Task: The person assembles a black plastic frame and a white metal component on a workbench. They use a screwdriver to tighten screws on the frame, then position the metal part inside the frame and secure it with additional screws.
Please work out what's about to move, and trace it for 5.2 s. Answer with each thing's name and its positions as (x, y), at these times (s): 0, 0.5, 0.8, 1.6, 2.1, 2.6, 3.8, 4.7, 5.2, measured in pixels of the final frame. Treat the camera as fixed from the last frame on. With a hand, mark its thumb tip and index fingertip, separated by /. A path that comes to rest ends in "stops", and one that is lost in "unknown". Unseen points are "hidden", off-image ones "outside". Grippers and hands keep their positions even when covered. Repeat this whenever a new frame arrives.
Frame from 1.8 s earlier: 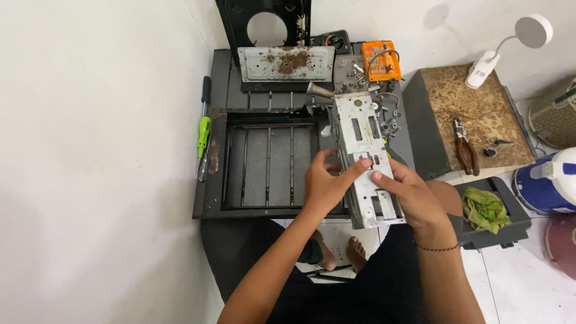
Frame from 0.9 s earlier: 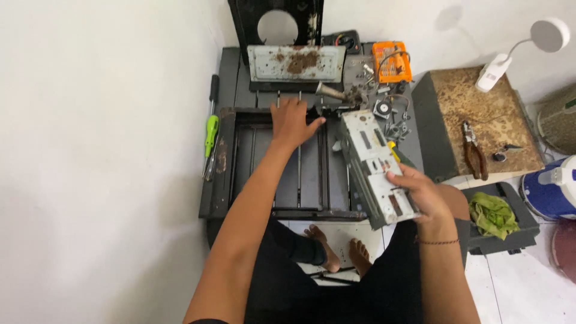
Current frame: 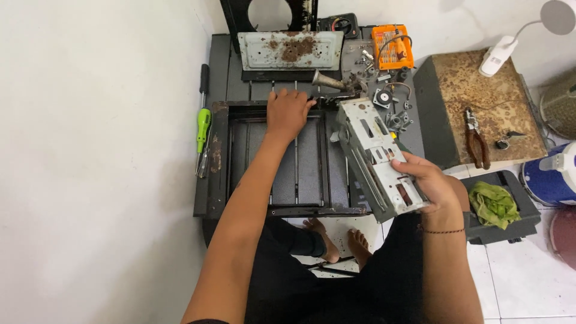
white slotted metal component: (378, 159) (377, 155) (377, 155) (376, 156) (371, 155) (362, 153) (351, 156) stops
left hand: (313, 99)/(301, 107) (317, 100)/(300, 109) (323, 131)/(307, 112) (339, 218)/(345, 213) (337, 219)/(346, 215) (339, 221)/(345, 217) (343, 223)/(345, 217) (306, 119)/(296, 101) (300, 103)/(288, 113)
right hand: (394, 164)/(384, 155) (394, 159)/(385, 153) (395, 157)/(385, 152) (394, 160)/(387, 156) (386, 162)/(380, 156) (374, 161)/(369, 152) (374, 164)/(367, 161) (369, 160)/(365, 157) (358, 161)/(351, 159)

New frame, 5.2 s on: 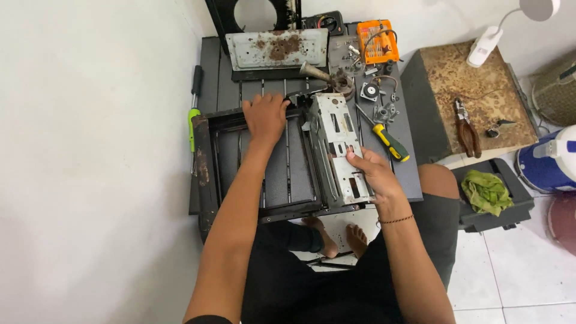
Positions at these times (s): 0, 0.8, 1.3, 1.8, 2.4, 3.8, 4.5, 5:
white slotted metal component: (338, 148) (331, 146) (329, 152) (325, 149) (327, 150) (326, 146) (335, 147) (335, 147)
left hand: (289, 99)/(278, 110) (290, 100)/(282, 108) (290, 98)/(281, 108) (292, 99)/(283, 106) (323, 215)/(312, 192) (240, 233)/(199, 208) (195, 167)/(188, 153) (220, 126)/(209, 110)
right hand: (346, 152)/(340, 151) (334, 152)/(332, 151) (334, 158)/(332, 156) (325, 152)/(324, 151) (325, 171)/(328, 152) (334, 168)/(344, 154) (218, 242)/(203, 201) (211, 232)/(206, 196)

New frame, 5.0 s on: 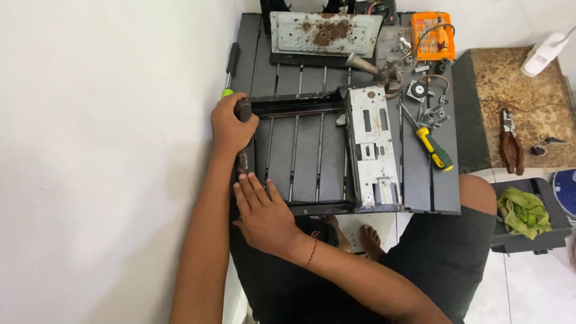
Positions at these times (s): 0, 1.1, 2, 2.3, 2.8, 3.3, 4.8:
black rectangular frame: (313, 153) (320, 155) (318, 154) (318, 155) (318, 156) (325, 153) (315, 151)
left hand: (253, 112)/(244, 95) (316, 114)/(301, 94) (368, 110)/(355, 87) (368, 111)/(356, 88) (367, 111)/(355, 88) (376, 210)/(363, 178) (359, 215)/(358, 205)
right hand: (235, 220)/(235, 185) (382, 233)/(383, 217) (389, 124)/(382, 134) (387, 124)/(379, 137) (403, 122)/(389, 139) (394, 179)/(385, 191) (384, 179)/(380, 186)

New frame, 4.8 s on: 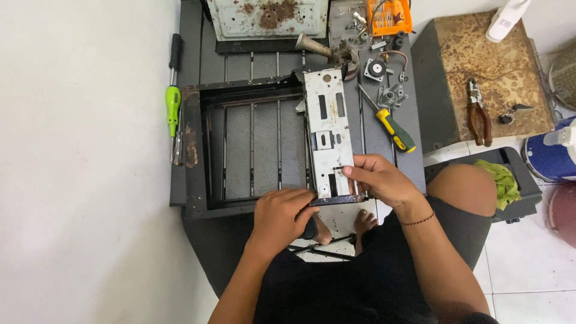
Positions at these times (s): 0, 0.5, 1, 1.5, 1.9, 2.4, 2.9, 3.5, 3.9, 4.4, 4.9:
small screw: hidden hidden hidden hidden hidden (349, 24) (351, 103) (329, 208) (323, 204) stops
left hand: (318, 207)/(317, 197) (318, 208)/(309, 196) (320, 209)/(310, 198) (321, 207)/(310, 199) (320, 208)/(310, 197) (320, 207)/(309, 198) (320, 208)/(310, 197) (323, 208)/(312, 179) (322, 208)/(319, 176) stops
right hand: (340, 168)/(338, 175) (354, 156)/(363, 179) (373, 35)/(367, 32) (353, 34)/(344, 38) (352, 33)/(348, 41) (354, 23)/(352, 23) (357, 103)/(351, 87) (336, 207)/(325, 209) (329, 202)/(316, 201) stops

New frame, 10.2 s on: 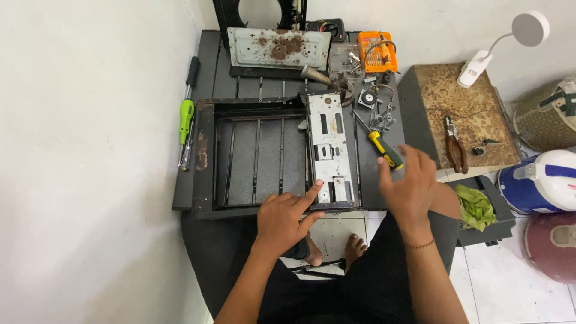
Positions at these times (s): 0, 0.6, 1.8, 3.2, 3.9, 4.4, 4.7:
yellow and dark green screwdriver: (378, 141) (386, 147) (378, 195) (342, 209) (338, 211) (338, 210) (336, 206)
right hand: (381, 158)/(399, 148) (388, 163)/(403, 156) (382, 196)/(431, 171) (367, 228)/(359, 197) (350, 236)/(354, 208) (352, 229)/(353, 202) (368, 223)/(353, 196)

